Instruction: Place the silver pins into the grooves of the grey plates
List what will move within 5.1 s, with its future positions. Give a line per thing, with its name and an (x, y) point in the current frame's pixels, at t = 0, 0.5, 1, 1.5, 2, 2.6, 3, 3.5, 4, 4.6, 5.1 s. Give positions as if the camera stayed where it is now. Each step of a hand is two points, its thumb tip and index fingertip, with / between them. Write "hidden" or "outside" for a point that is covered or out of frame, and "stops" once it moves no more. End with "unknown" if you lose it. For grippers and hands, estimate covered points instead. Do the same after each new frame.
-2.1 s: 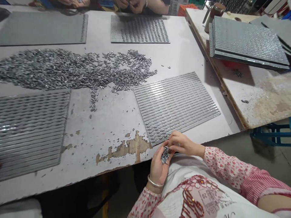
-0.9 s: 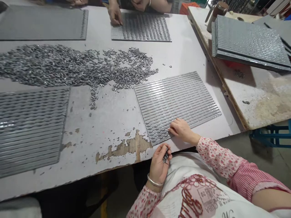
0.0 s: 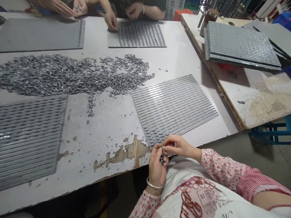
left hand: (162, 148)/(161, 147) (164, 149)/(163, 149) (162, 150)/(162, 147) (161, 147)/(162, 147) (160, 149)/(160, 148) (159, 149)/(159, 148) (161, 148)/(160, 146) (159, 147)/(162, 147) (162, 149)/(162, 148) (156, 146)/(158, 145) (157, 148)/(158, 146)
right hand: (164, 148)/(164, 147) (165, 150)/(166, 151) (167, 131)/(168, 131) (163, 144)/(163, 142) (160, 130)/(159, 131) (159, 133)/(160, 133) (162, 149)/(163, 147) (167, 127)/(166, 129) (166, 128)/(166, 129) (161, 142)/(162, 141) (158, 129)/(159, 130)

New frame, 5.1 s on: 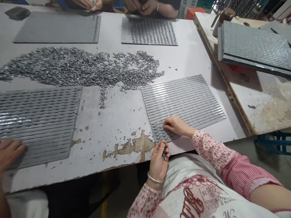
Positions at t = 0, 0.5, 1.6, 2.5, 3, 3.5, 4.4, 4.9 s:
left hand: (164, 144)/(165, 142) (163, 143)/(163, 145) (166, 145)/(165, 143) (160, 140)/(161, 137) (159, 144)/(160, 140) stops
right hand: (165, 126)/(165, 127) (165, 132)/(166, 131) (170, 122)/(170, 124) (162, 131)/(163, 132) (160, 124)/(163, 124) (159, 124)/(162, 123) (165, 122)/(166, 123) (165, 122)/(166, 122)

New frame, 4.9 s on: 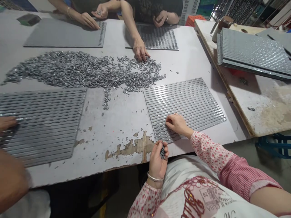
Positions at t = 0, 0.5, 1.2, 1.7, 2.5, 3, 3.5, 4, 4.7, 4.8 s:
left hand: (162, 143)/(162, 143) (164, 141)/(167, 141) (167, 143)/(166, 142) (166, 143)/(166, 142) (161, 140)/(163, 139) (159, 140)/(160, 139) (160, 141)/(160, 140) (160, 141)/(159, 140) (161, 138)/(160, 137) (161, 137)/(159, 136)
right hand: (167, 124)/(168, 124) (166, 144)/(164, 142) (173, 122)/(171, 122) (171, 122)/(171, 123) (166, 127)/(165, 129) (161, 122)/(161, 124) (161, 122)/(161, 123) (161, 122)/(160, 123) (160, 122)/(160, 121) (162, 129)/(161, 128)

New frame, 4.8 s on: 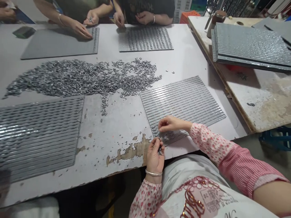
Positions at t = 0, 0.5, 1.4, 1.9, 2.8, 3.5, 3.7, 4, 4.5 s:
right hand: (159, 131)/(159, 131) (163, 139)/(162, 138) (162, 122)/(161, 124) (162, 122)/(162, 124) (162, 126)/(163, 126) (167, 121)/(169, 122) (168, 120)/(169, 122) (168, 120)/(169, 121) (161, 141)/(162, 140)

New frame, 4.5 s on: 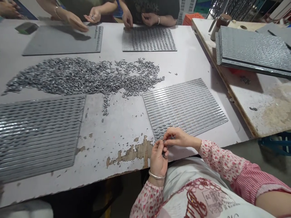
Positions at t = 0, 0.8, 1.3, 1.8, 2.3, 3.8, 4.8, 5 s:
handful of silver pins: (163, 153) (161, 153) (157, 153) (152, 148) (153, 150) (151, 149) (150, 145) (150, 145)
left hand: (163, 142)/(162, 142) (160, 142)/(161, 141) (156, 142)/(156, 141) (150, 140)/(151, 135) (153, 140)/(152, 138) (149, 137)/(149, 137) (148, 137)/(148, 135) (146, 136)/(147, 132)
right hand: (164, 144)/(165, 142) (156, 124)/(159, 125) (155, 125)/(157, 125) (153, 122)/(155, 124) (152, 126)/(155, 127) (153, 119)/(155, 120) (152, 118)/(154, 119) (148, 130)/(149, 132)

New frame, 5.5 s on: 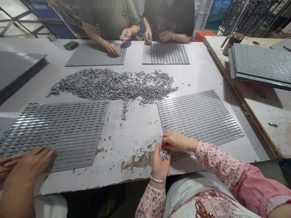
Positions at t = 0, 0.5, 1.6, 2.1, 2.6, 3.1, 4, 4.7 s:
handful of silver pins: (164, 154) (163, 149) (161, 148) (157, 148) (160, 147) (160, 145) (159, 144) (159, 140)
left hand: (159, 143)/(164, 140) (159, 141)/(162, 135) (159, 139)/(159, 137) (156, 139)/(157, 134) (159, 139)/(160, 137) (159, 136)/(159, 135) (158, 137)/(158, 135) (157, 134)/(158, 130)
right hand: (163, 148)/(164, 146) (163, 139)/(163, 140) (162, 138)/(162, 136) (166, 121)/(165, 121) (163, 120)/(165, 120) (160, 131)/(161, 131) (164, 117)/(165, 119) (163, 116)/(162, 117)

